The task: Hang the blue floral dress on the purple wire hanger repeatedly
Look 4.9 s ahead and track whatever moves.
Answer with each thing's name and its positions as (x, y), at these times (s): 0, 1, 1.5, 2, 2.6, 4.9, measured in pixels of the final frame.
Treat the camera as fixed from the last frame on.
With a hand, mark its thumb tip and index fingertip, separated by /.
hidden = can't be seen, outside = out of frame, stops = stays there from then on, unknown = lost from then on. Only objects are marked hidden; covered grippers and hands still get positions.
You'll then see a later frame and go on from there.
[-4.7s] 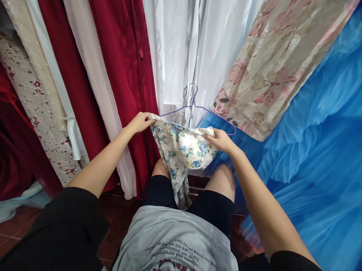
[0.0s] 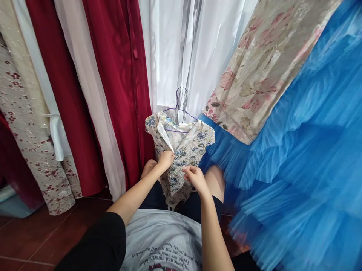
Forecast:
blue floral dress: (181, 154) (179, 152) (176, 155) (170, 145) (175, 151) (185, 161)
left hand: (174, 156)/(173, 158) (178, 111)/(178, 112) (175, 115)/(179, 111) (166, 95)/(163, 89) (162, 103)/(166, 101) (180, 144)/(181, 145)
right hand: (183, 167)/(184, 175) (179, 163)/(182, 169) (177, 115)/(175, 125) (171, 135)/(171, 143) (176, 129)/(177, 136) (194, 121)/(196, 121)

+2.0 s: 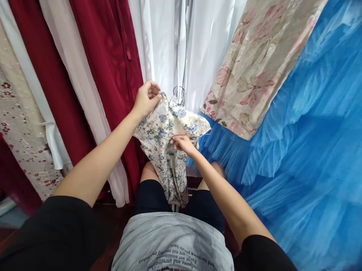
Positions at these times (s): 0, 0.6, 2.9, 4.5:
blue floral dress: (171, 145) (176, 151) (187, 159) (179, 149)
left hand: (164, 95)/(160, 89) (160, 103)/(164, 100) (181, 144)/(182, 144) (155, 106)/(149, 114)
right hand: (171, 134)/(172, 143) (176, 128)/(177, 135) (194, 118)/(195, 119) (211, 108)/(210, 113)

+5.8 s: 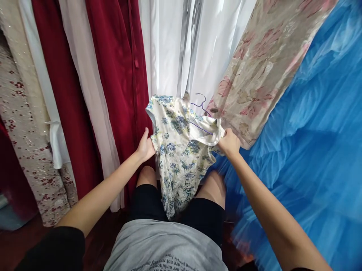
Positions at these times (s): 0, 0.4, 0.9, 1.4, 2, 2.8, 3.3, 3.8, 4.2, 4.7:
blue floral dress: (180, 151) (177, 162) (178, 159) (181, 163) (185, 160) (183, 158) (180, 161) (181, 161) (185, 157) (192, 156)
purple wire hanger: (201, 117) (185, 124) stops
left hand: (153, 126)/(166, 131) (170, 161)/(166, 155) (172, 167)/(168, 161) (157, 168)/(149, 163) (187, 168)/(193, 171) (188, 120)/(188, 120) (182, 127)/(190, 122) (179, 118)/(183, 116) (142, 134)/(137, 131) (162, 155)/(164, 153)
right hand: (215, 134)/(221, 134) (207, 143)/(213, 130) (179, 166)/(179, 175) (190, 170)/(193, 180) (185, 174)/(191, 172) (184, 173)/(189, 179) (186, 126)/(187, 131) (186, 138)/(187, 142) (186, 149)/(187, 153) (205, 167)/(204, 174)

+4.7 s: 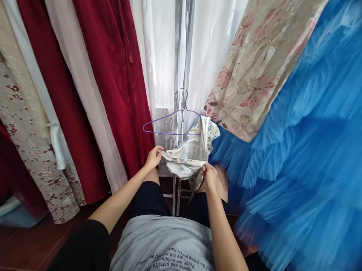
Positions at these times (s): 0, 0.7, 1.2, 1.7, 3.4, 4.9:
blue floral dress: (192, 151) (187, 186) (201, 191) (172, 161) (180, 157) hidden
left hand: (162, 151)/(164, 149) (194, 149)/(192, 146) unknown
right hand: (205, 160)/(205, 168) (193, 165)/(193, 173) (218, 153)/(212, 159) (199, 138)/(198, 128) unknown

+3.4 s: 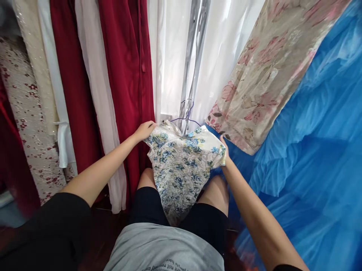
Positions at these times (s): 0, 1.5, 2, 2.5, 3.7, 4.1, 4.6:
blue floral dress: (182, 164) hidden hidden (172, 165) (175, 164) stops

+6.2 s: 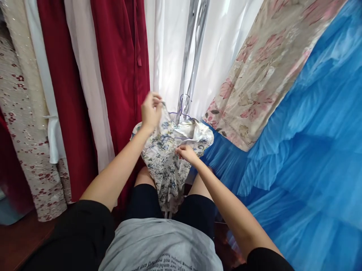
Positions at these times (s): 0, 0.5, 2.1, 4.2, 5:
blue floral dress: (170, 154) (177, 167) (202, 174) (133, 185) (182, 156)
purple wire hanger: (180, 120) (180, 120) (180, 120) (144, 131) (182, 116)
right hand: (174, 146)/(178, 152) (183, 158)/(181, 166) unknown

